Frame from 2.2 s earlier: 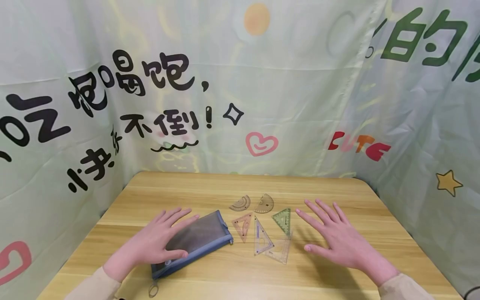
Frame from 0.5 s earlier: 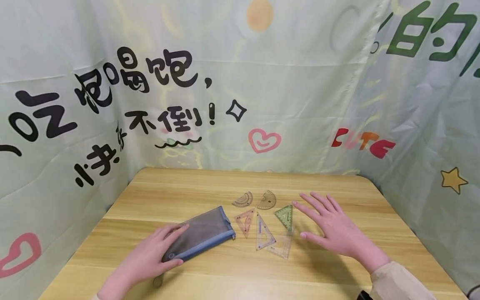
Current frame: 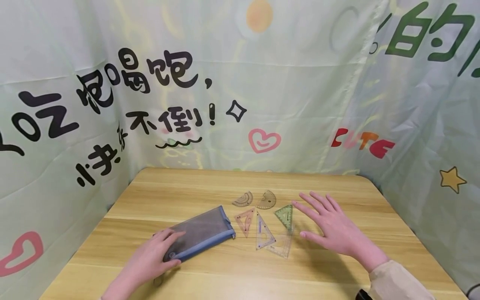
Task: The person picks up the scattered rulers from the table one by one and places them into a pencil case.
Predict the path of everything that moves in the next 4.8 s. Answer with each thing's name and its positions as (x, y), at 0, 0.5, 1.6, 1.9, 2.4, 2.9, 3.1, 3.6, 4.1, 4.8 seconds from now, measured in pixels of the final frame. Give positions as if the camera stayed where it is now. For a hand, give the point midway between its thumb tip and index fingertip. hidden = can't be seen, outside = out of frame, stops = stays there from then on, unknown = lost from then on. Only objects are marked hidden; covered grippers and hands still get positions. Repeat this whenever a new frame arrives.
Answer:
gray mesh pencil case with blue zipper: (197, 236) (195, 235) (197, 237) (195, 237) (191, 237) (190, 236) (188, 235) (185, 232) (181, 229) (177, 225)
left hand: (186, 248) (184, 257) (179, 254) (177, 255) (174, 254) (172, 251) (172, 250) (171, 247) (169, 242) (168, 237)
right hand: (301, 220) (300, 217) (293, 200) (290, 197) (285, 191) (280, 187) (277, 185) (273, 184) stops

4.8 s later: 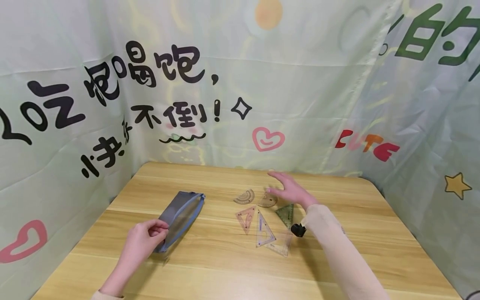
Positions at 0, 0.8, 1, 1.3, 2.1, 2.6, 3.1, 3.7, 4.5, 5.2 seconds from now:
right hand: (272, 182) (269, 188) (269, 191) (270, 194) (271, 196) (272, 197) (273, 194) (274, 193) (276, 190) (274, 185)

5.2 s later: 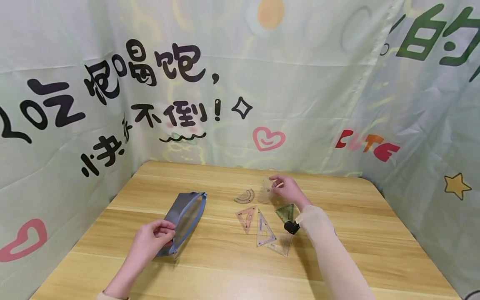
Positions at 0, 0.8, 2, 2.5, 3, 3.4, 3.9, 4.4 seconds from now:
gray mesh pencil case with blue zipper: (184, 221) (186, 220) (188, 218) (191, 218) (195, 217) (196, 218) stops
clear brownish protractor: (265, 190) (260, 185) (237, 195) (225, 195) (218, 197) (217, 199) (215, 200) (214, 202)
left hand: (177, 233) (178, 231) (182, 224) (185, 223) (191, 221) stops
right hand: (274, 185) (268, 182) (244, 188) (234, 187) (230, 190) (227, 193) stops

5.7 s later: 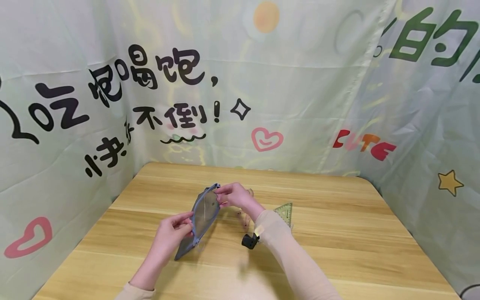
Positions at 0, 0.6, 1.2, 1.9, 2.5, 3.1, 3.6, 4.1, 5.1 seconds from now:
right hand: (219, 196) (228, 190) (235, 190) (239, 186) (241, 185) (245, 189) (246, 193) (247, 196) (252, 196)

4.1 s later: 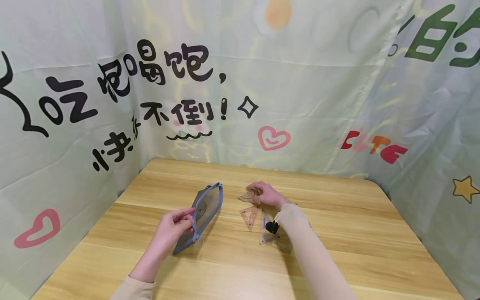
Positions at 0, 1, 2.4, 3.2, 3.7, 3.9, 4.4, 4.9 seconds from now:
clear protractor with arc markings: (247, 197) (252, 197) (261, 197) (259, 197) (259, 195) stops
right hand: (252, 195) (257, 196) (267, 199) (266, 198) (268, 197) stops

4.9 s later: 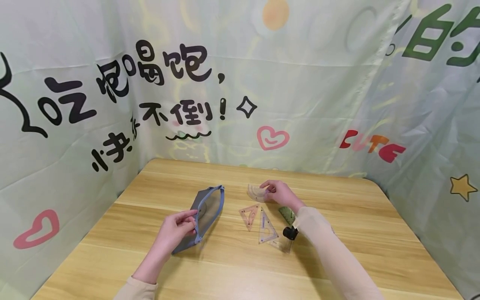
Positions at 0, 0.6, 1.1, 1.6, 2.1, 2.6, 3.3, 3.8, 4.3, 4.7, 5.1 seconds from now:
clear protractor with arc markings: (257, 193) (250, 188) (240, 190) (233, 196) (227, 199) (219, 200) (215, 202) (212, 202) (210, 203) (208, 206) (207, 207)
right hand: (267, 193) (261, 190) (251, 191) (243, 195) (237, 198) (230, 198) (226, 201) (225, 201) (223, 201) (226, 200) (228, 200)

